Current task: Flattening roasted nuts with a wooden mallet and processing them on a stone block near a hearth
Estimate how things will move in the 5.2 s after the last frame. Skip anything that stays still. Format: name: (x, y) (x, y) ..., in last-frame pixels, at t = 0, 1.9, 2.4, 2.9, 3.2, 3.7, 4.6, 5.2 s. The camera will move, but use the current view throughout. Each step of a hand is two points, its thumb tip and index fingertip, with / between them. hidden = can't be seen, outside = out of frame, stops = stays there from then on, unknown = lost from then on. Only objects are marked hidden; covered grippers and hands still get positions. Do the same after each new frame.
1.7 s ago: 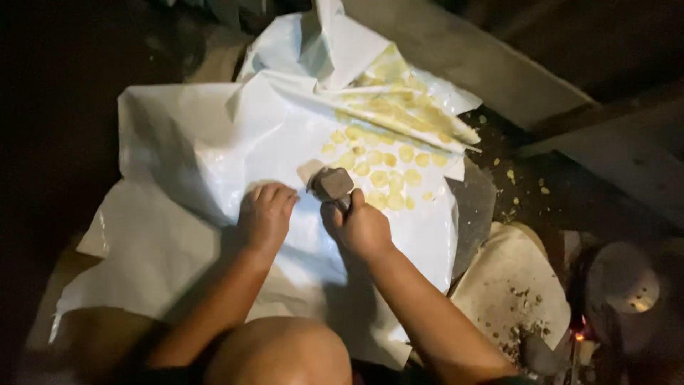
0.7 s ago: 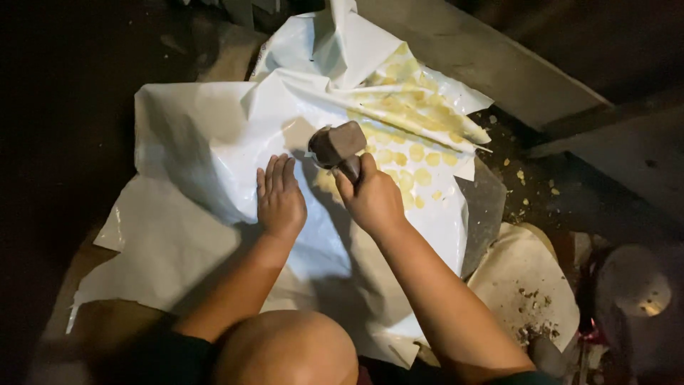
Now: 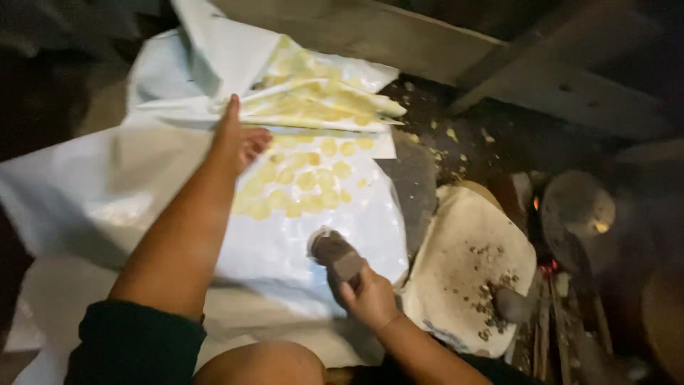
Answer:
dark mallet: (342, 265) (353, 214) stops
perforated metal ladle: (588, 216) (608, 239) (625, 261) (622, 233) (638, 256) (648, 238) (648, 238) (625, 237)
round grey stone: (511, 305) (511, 305) (511, 305) (511, 305) (511, 305) (511, 305) (498, 297) (482, 302)
white plastic sheet: (230, 187) (399, 200) stops
right hand: (345, 286)/(354, 268) (600, 308)/(588, 303) (608, 318)/(623, 307) (601, 310)/(604, 302) (609, 333)/(623, 319) (549, 292)/(548, 290) (524, 301)/(511, 305) (585, 307)/(596, 290)

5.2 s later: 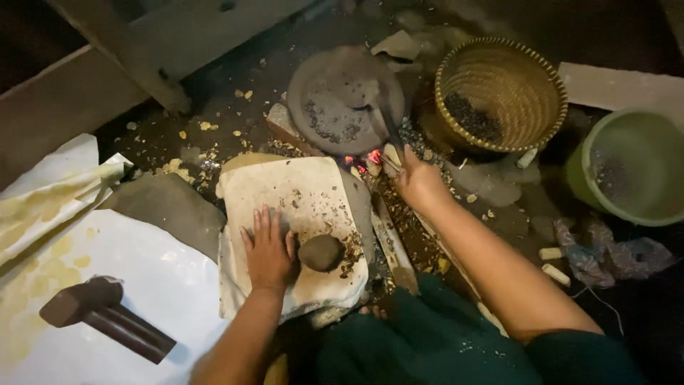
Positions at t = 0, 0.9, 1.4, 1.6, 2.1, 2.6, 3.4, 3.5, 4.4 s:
perforated metal ladle: (369, 94) (352, 98) (350, 103) (355, 110) (363, 105) (354, 108) (339, 113) (343, 112) (299, 193)
left hand: (294, 234)/(280, 211) (294, 231)/(277, 212) (294, 231)/(278, 211) (295, 232)/(277, 211) (295, 232)/(279, 212) (295, 231)/(279, 213) (297, 233)/(279, 211) (300, 233)/(279, 213) (302, 234)/(262, 209)
right hand: (405, 175)/(407, 150) (416, 168)/(415, 159) (426, 160)/(427, 151) (434, 162)/(437, 154) (440, 156)/(439, 146) (428, 160)/(429, 150) (427, 163)/(424, 151) (428, 165)/(425, 155) (430, 252)/(419, 220)

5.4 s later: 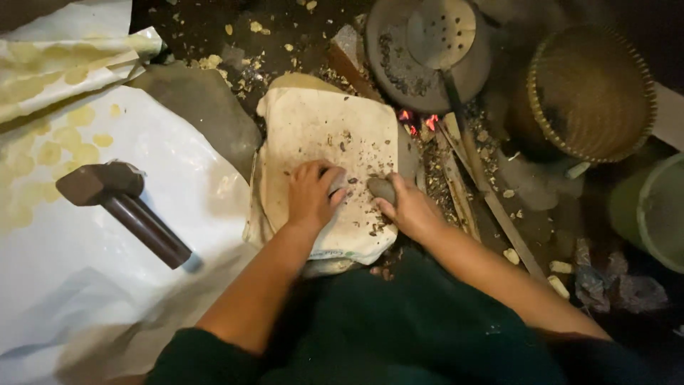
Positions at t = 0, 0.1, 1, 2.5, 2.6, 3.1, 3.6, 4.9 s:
round grey stone: (382, 190) (376, 179) (362, 175) (331, 167) (338, 174) (334, 162) (334, 160) (321, 154)
left hand: (345, 193)/(343, 174) (331, 185)/(332, 172) (343, 179)/(338, 173) (314, 180)/(315, 172) (322, 180)/(318, 173) (308, 181)/(309, 169) (322, 179)/(315, 170) (317, 192)/(295, 159)
right hand: (380, 202)/(388, 179) (375, 194)/(381, 170) (363, 188)/(364, 167) (334, 184)/(337, 163) (343, 192)/(340, 166) (335, 174)/(340, 152) (337, 175)/(342, 151) (321, 162)/(322, 143)

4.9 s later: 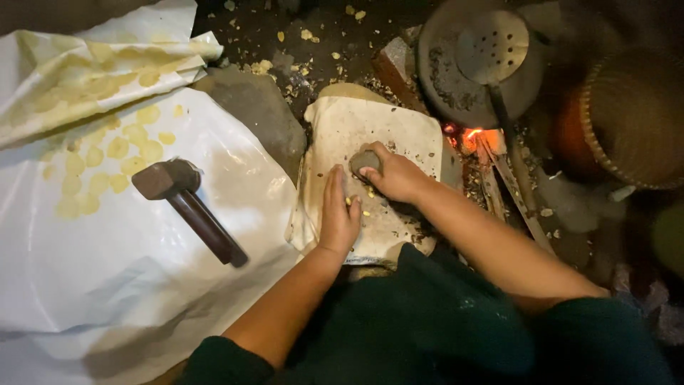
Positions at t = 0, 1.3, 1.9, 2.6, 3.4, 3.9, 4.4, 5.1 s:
dark mallet: (184, 202) (184, 202) (184, 202) (184, 202) (185, 199) (205, 197) (152, 181) (94, 157)
round grey stone: (364, 164) (376, 143) stops
left hand: (358, 200)/(340, 167) (340, 177)/(338, 175) (330, 178)/(328, 186) (351, 182)/(359, 189) (119, 213)/(123, 197) (159, 196)/(158, 194) (128, 206)/(126, 197) (144, 196)/(131, 195)
right hand: (365, 171)/(367, 153) (460, 117)/(481, 75) (375, 203)/(368, 191) (368, 205)/(360, 187) (179, 203)/(202, 185) (214, 209)/(231, 197) (164, 195)/(186, 181) (117, 178)/(145, 174)

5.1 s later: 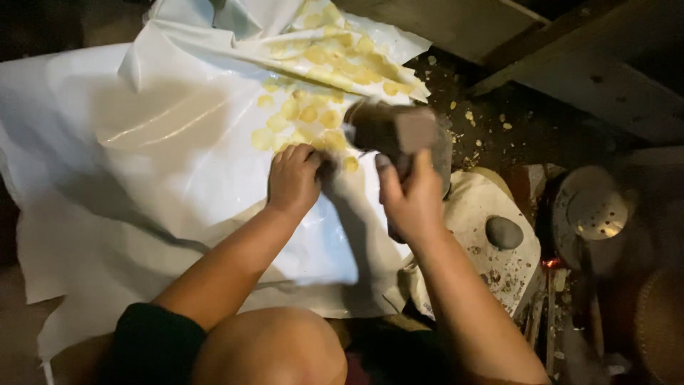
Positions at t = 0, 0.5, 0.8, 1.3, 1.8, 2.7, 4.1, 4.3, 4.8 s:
dark mallet: (401, 144) (356, 154) (342, 164) (349, 150) (324, 165) (322, 157) (274, 169) (275, 159) (263, 140)
left hand: (323, 168)/(319, 162) (301, 182)/(290, 159) (287, 175)/(288, 166) (303, 175)/(298, 168) (279, 175)/(268, 162) (284, 182)/(277, 175) (234, 170)/(227, 155) (231, 170)/(222, 156) (228, 170)/(218, 151)
right hand: (379, 161)/(398, 170) (345, 171)/(365, 162) (335, 179)/(354, 174) (337, 167)/(357, 165) (317, 181)/(337, 173) (311, 180)/(333, 167) (278, 190)/(296, 179) (275, 181)/(295, 170) (267, 164)/(288, 152)

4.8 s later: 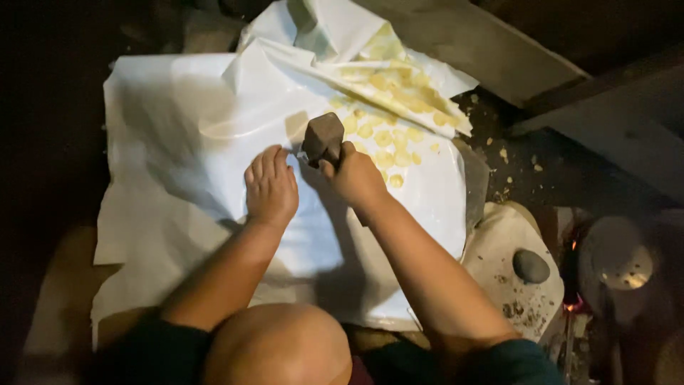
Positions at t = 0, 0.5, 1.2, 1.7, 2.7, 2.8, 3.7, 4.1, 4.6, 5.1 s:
dark mallet: (326, 147) (332, 159) (391, 200) stops
perforated metal ladle: (623, 269) (623, 269) (623, 269) (620, 269) (638, 305) (641, 302) (642, 293) (630, 290) (643, 290) (629, 285)
left hand: (292, 168)/(289, 151) (293, 168)/(289, 147) (267, 164)/(257, 130) (319, 172)/(338, 160) (481, 331)/(503, 323) (490, 330)/(499, 315) (497, 331)/(508, 324) (492, 328)/(508, 322) (485, 327)/(501, 319) (485, 326)/(499, 318)
right hand: (326, 168)/(345, 160) (330, 177)/(347, 172) (392, 229)/(404, 217) (592, 347)/(586, 349) (616, 375)/(631, 366) (622, 374)/(630, 365) (638, 383)/(641, 376) outside/(637, 377) outside outside/(652, 377)

